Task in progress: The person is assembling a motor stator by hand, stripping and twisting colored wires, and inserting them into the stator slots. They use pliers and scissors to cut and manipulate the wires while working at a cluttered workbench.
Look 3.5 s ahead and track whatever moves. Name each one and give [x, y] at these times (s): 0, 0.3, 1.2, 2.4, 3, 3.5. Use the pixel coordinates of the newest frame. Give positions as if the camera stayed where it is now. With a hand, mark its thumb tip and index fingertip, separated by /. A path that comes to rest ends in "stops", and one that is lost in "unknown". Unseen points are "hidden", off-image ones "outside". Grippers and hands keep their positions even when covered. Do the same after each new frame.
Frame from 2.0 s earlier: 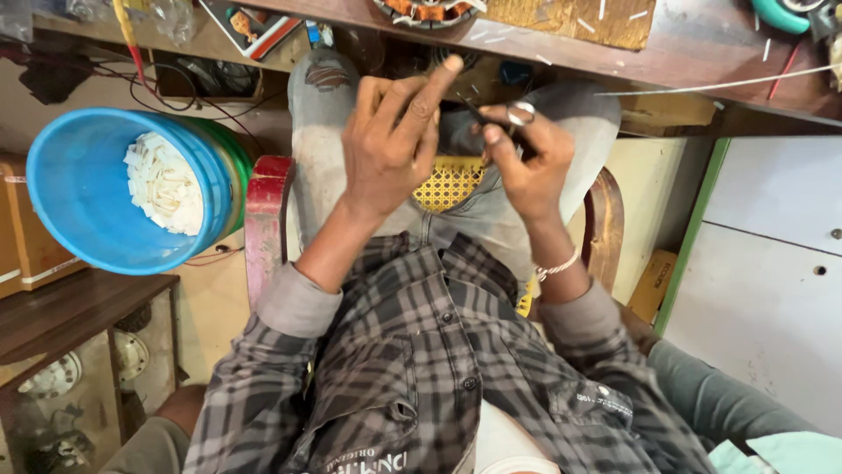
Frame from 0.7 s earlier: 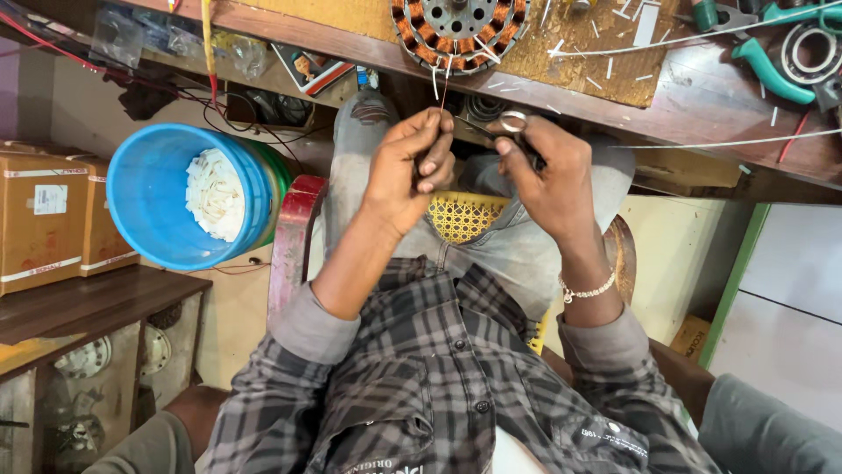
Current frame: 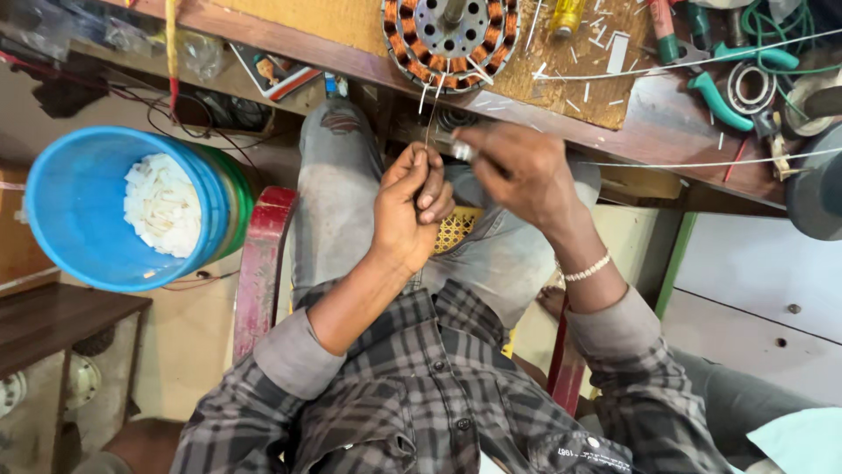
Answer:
small metal scissors: [455, 146] [440, 156] [580, 228] [467, 149] [508, 165] hidden
left hand: [418, 150]/[431, 163] [411, 147]/[428, 161] [411, 109]/[415, 85] [400, 159]/[411, 171] [408, 163]/[415, 173] [435, 228]/[437, 230]
right hand: [480, 146]/[464, 124] [474, 159]/[456, 135] [580, 209]/[572, 201] [469, 153]/[463, 138] [511, 159]/[507, 147] unknown

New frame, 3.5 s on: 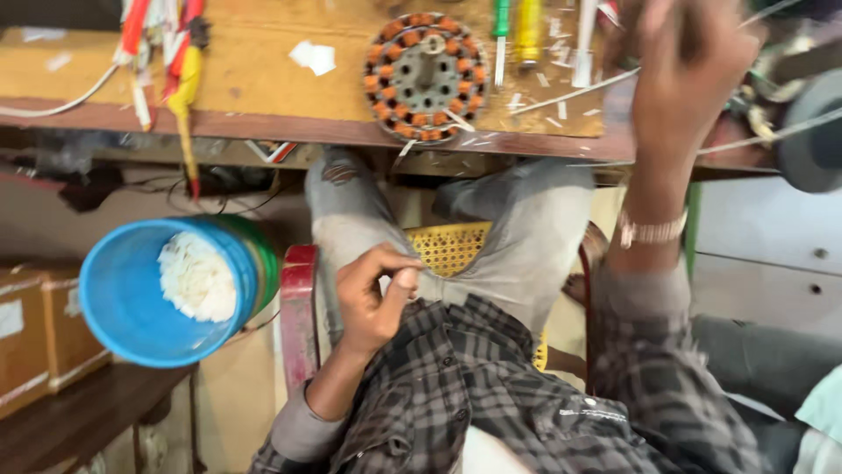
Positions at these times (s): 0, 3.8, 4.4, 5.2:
red, yellow and blue wire bundle: hidden [131, 250] [315, 280] [330, 270]
left hand: [405, 269]/[409, 269] [135, 277]/[148, 268] [279, 279]/[285, 252] [343, 271]/[333, 269]

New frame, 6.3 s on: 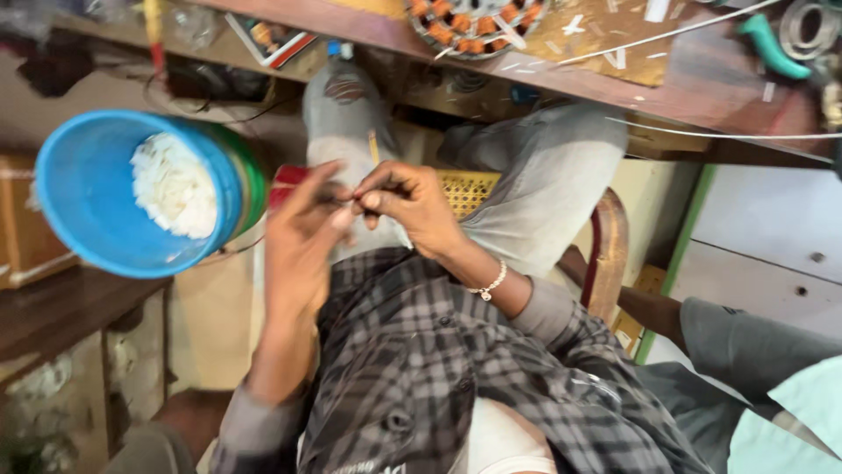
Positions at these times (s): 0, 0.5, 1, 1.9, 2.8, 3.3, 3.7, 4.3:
red, yellow and blue wire bundle: [382, 191] [364, 240] [368, 219] [539, 68] [518, 114] [534, 89] [540, 91] [523, 95]
left hand: [342, 216]/[335, 179] [380, 217]/[384, 211] [402, 217]/[402, 214] [547, 47]/[552, 32] [558, 34]/[568, 16] [537, 40]/[567, 17] [539, 42]/[572, 19] [557, 32]/[561, 17]
right hand: [364, 184]/[360, 183] [404, 208]/[383, 194] [428, 220]/[437, 204] [558, 58]/[564, 51] [593, 50]/[597, 49] [587, 1]/outside [586, 13]/[606, 6] [566, 32]/[579, 22]

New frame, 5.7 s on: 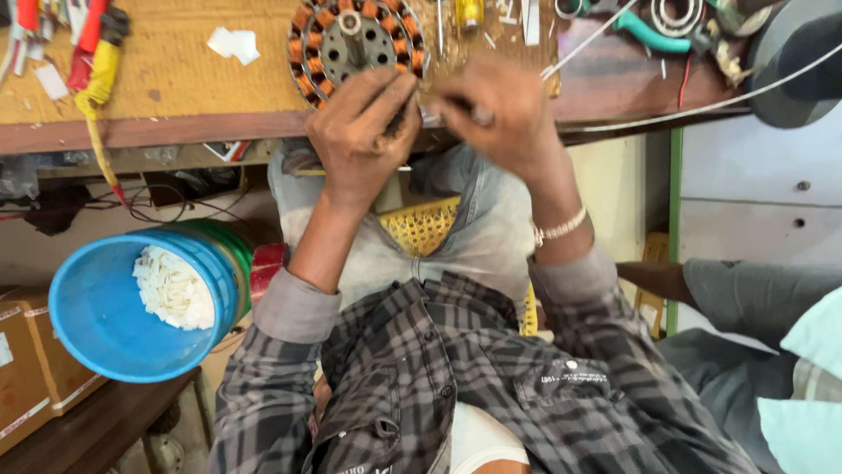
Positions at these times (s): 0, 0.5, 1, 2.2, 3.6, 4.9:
red, yellow and blue wire bundle: [408, 161] [412, 162] [427, 146] [440, 133] [435, 144] [410, 142]
left hand: [409, 95]/[408, 76] [415, 94]/[414, 78] [420, 95]/[419, 79] [433, 83]/[433, 65] [422, 82]/[421, 68] [290, 88]/[263, 91]
right hand: [430, 92]/[440, 81] [439, 68]/[446, 58] [422, 91]/[435, 76] [446, 70]/[454, 59] [444, 66]/[453, 46] [529, 159]/[505, 163]

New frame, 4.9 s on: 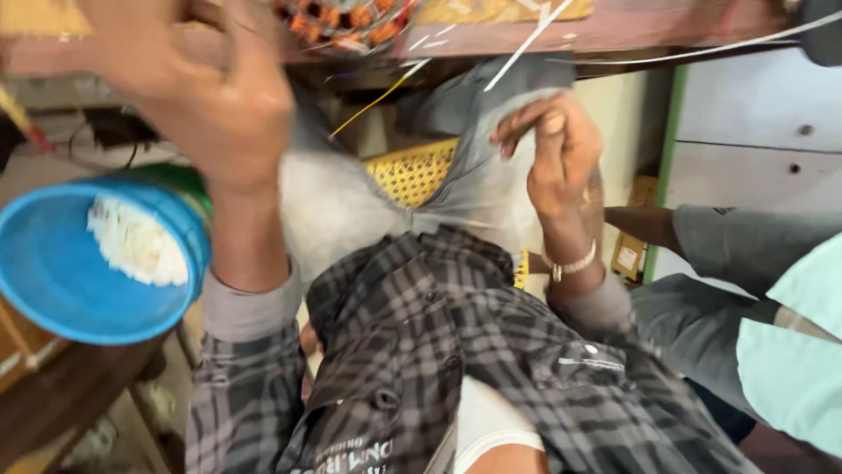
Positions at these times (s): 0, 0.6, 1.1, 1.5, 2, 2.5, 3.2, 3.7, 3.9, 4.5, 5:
copper-wound motor stator: [345, 18] [345, 18] outside outside outside stops
red, yellow and blue wire bundle: [401, 79] [409, 87] [464, 126] [517, 103] [511, 119] [459, 131] [401, 118] [372, 94] [361, 87] [368, 94] [351, 106]
left hand: outside [233, 11]/[229, 1] outside outside [391, 89]/[389, 65] [415, 155]/[415, 126] [369, 124]/[369, 100] [340, 105]/[334, 84] [331, 102]/[328, 79] [335, 108]/[337, 80] [365, 131]/[350, 43]
right hand: [544, 103]/[513, 109] [399, 68]/[386, 50] [453, 135]/[435, 119] [521, 126]/[523, 111] [521, 139]/[527, 130] [610, 173]/[585, 152] [534, 139]/[536, 118] [509, 116]/[518, 78] [501, 121]/[517, 75] [505, 106]/[508, 94] [468, 125]/[476, 130]

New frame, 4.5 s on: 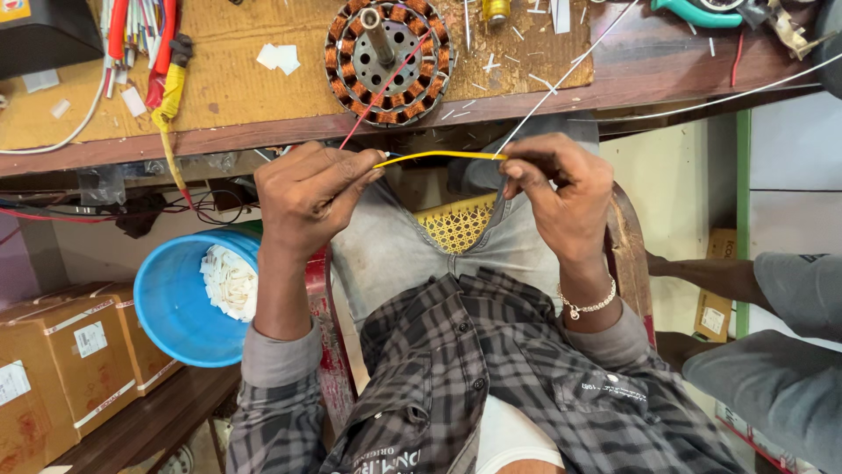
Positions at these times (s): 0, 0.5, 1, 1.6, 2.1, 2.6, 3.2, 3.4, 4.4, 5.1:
red, yellow and blue wire bundle: [401, 158] [389, 168] [329, 153] [391, 125] [429, 127] [433, 122] [433, 122] [434, 82] [436, 122] [435, 77]
left hand: [374, 170]/[375, 150] [394, 186]/[380, 125] [270, 141]/[272, 119] [377, 140]/[371, 118] [428, 87]/[431, 67] [431, 88]/[433, 72] [435, 89]/[431, 76] [433, 86]/[429, 76] [434, 87]/[431, 69] [435, 85]/[434, 68]
right hand: [512, 161]/[515, 152] [485, 178]/[493, 182] [514, 149]/[521, 150] [447, 70]/[449, 69] [485, 60]/[480, 64] [504, 64]/[497, 64] [524, 78]/[541, 45] [465, 89]/[468, 68] [442, 65]/[449, 52] [453, 66]/[461, 55]

